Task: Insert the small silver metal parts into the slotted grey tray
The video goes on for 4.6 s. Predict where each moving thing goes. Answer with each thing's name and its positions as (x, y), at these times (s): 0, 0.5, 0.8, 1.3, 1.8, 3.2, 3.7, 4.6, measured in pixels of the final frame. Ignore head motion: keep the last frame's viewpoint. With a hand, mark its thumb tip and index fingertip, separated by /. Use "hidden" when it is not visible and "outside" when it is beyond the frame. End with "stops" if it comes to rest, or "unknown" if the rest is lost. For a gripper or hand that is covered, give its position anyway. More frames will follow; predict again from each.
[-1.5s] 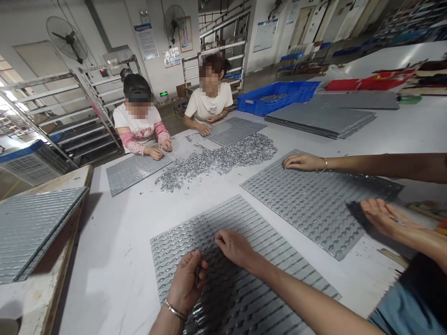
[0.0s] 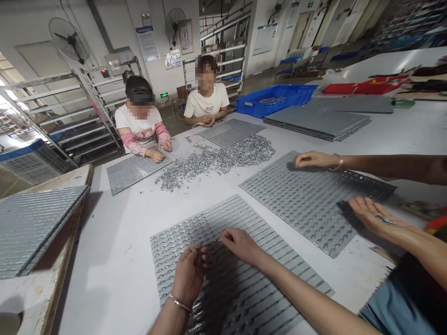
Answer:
handful of small silver metal parts: (200, 261) (193, 263) (198, 262) (212, 268) (205, 268) (220, 294) (217, 291) (227, 296)
left hand: (203, 246)/(200, 247) (197, 247)/(195, 252) (202, 249)/(198, 250) (213, 252)/(212, 261) (206, 258)/(202, 259) (223, 281)/(221, 279) (219, 272)/(218, 277) (225, 271)/(236, 282)
right hand: (223, 239)/(224, 245) (221, 242)/(220, 247) (221, 241)/(220, 247) (217, 250)/(219, 257) (223, 246)/(223, 251) (229, 254)/(227, 256) (226, 253)/(223, 257) (235, 284)/(229, 291)

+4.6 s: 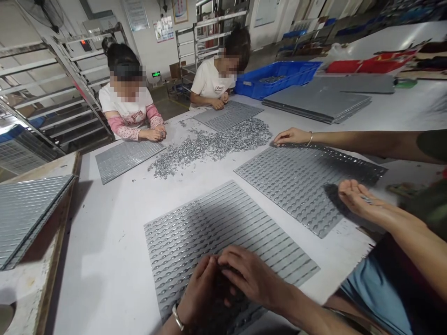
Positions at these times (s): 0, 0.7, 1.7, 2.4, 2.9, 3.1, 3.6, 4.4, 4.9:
handful of small silver metal parts: (219, 278) (187, 276) (165, 286) (174, 284) (189, 285) (190, 286) (197, 283) (209, 286) (212, 288)
left hand: (217, 256)/(228, 265) (186, 263)/(185, 258) (162, 268)/(164, 272) (176, 271)/(171, 266) (190, 271)/(188, 271) (191, 270)/(189, 273) (199, 267)/(197, 272) (210, 270)/(207, 272) (214, 276)/(214, 271)
right hand: (227, 267)/(221, 274) (242, 254)/(241, 261) unknown

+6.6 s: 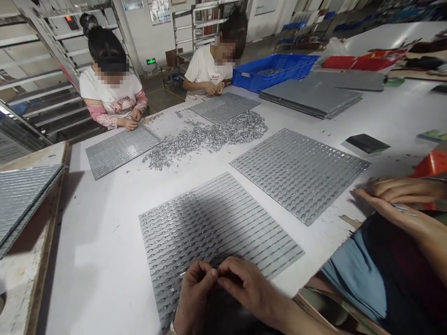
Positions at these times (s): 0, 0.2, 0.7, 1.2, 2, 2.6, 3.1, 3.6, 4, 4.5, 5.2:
handful of small silver metal parts: (214, 277) (217, 278) (205, 277) (208, 279) (222, 282) (216, 287) (206, 284) (223, 290) (212, 288) (212, 294) (228, 295)
left hand: (214, 269)/(209, 278) (217, 269)/(213, 279) (205, 267)/(201, 262) (190, 252)/(209, 254) (220, 274)/(226, 280) (221, 277)/(219, 276) (210, 269)/(209, 281) (222, 272)/(227, 292) (210, 267)/(214, 276) (187, 257)/(214, 254) (231, 290)/(230, 299)
right hand: (220, 273)/(222, 277) (221, 273)/(222, 279) (226, 244)/(228, 253) (220, 269)/(217, 273) (231, 284)/(228, 292) (233, 258)/(235, 268) (228, 248)/(227, 249) (229, 276)/(233, 286) (230, 252)/(232, 262) (224, 295)/(215, 288) (236, 291)/(234, 294)

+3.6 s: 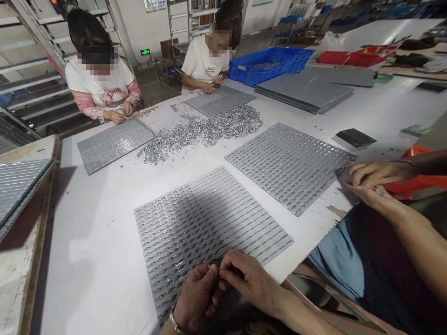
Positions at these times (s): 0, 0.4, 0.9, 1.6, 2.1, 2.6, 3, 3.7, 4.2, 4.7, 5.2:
slotted grey tray: (204, 233) (204, 233) (204, 233) (204, 233) (204, 233) (204, 233) (204, 233) (202, 231) (201, 230) (201, 231) (195, 223)
handful of small silver metal parts: (216, 279) (205, 278) (205, 283) (221, 283) (196, 273) (173, 271) hidden hidden hidden hidden hidden
left hand: (215, 262)/(220, 280) (204, 258)/(208, 267) (181, 249)/(208, 245) (223, 278)/(223, 287) (206, 264)/(203, 262) (179, 261)/(180, 262) (134, 276)/(139, 269) (142, 279)/(138, 256) (127, 288)/(128, 264) (124, 293)/(126, 268) (120, 267)/(123, 248)
right hand: (222, 265)/(226, 274) (223, 244)/(226, 252) (217, 283)/(209, 277) (229, 279)/(227, 282) (230, 251)/(232, 260) (229, 249)/(230, 254) (243, 229)/(249, 233) (247, 215)/(248, 219) (261, 222)/(258, 213) (260, 226)/(256, 219) (259, 225)/(254, 213)

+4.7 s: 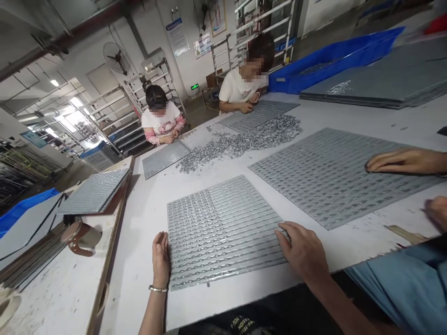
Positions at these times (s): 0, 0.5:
left hand: (157, 244)/(160, 234) (157, 230)/(161, 223)

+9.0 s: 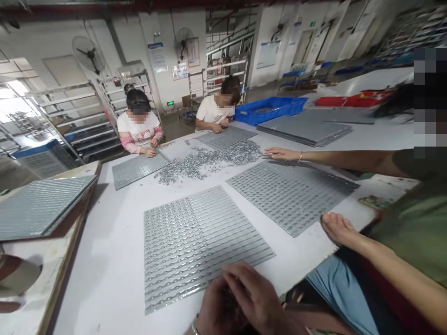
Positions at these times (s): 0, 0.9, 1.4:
handful of small silver metal parts: (227, 293) (213, 291) (217, 292)
left hand: (229, 269)/(236, 287) (212, 274)/(217, 291) (215, 280)/(217, 296)
right hand: (229, 280)/(221, 276) (218, 278)/(221, 292) (221, 281)/(224, 293)

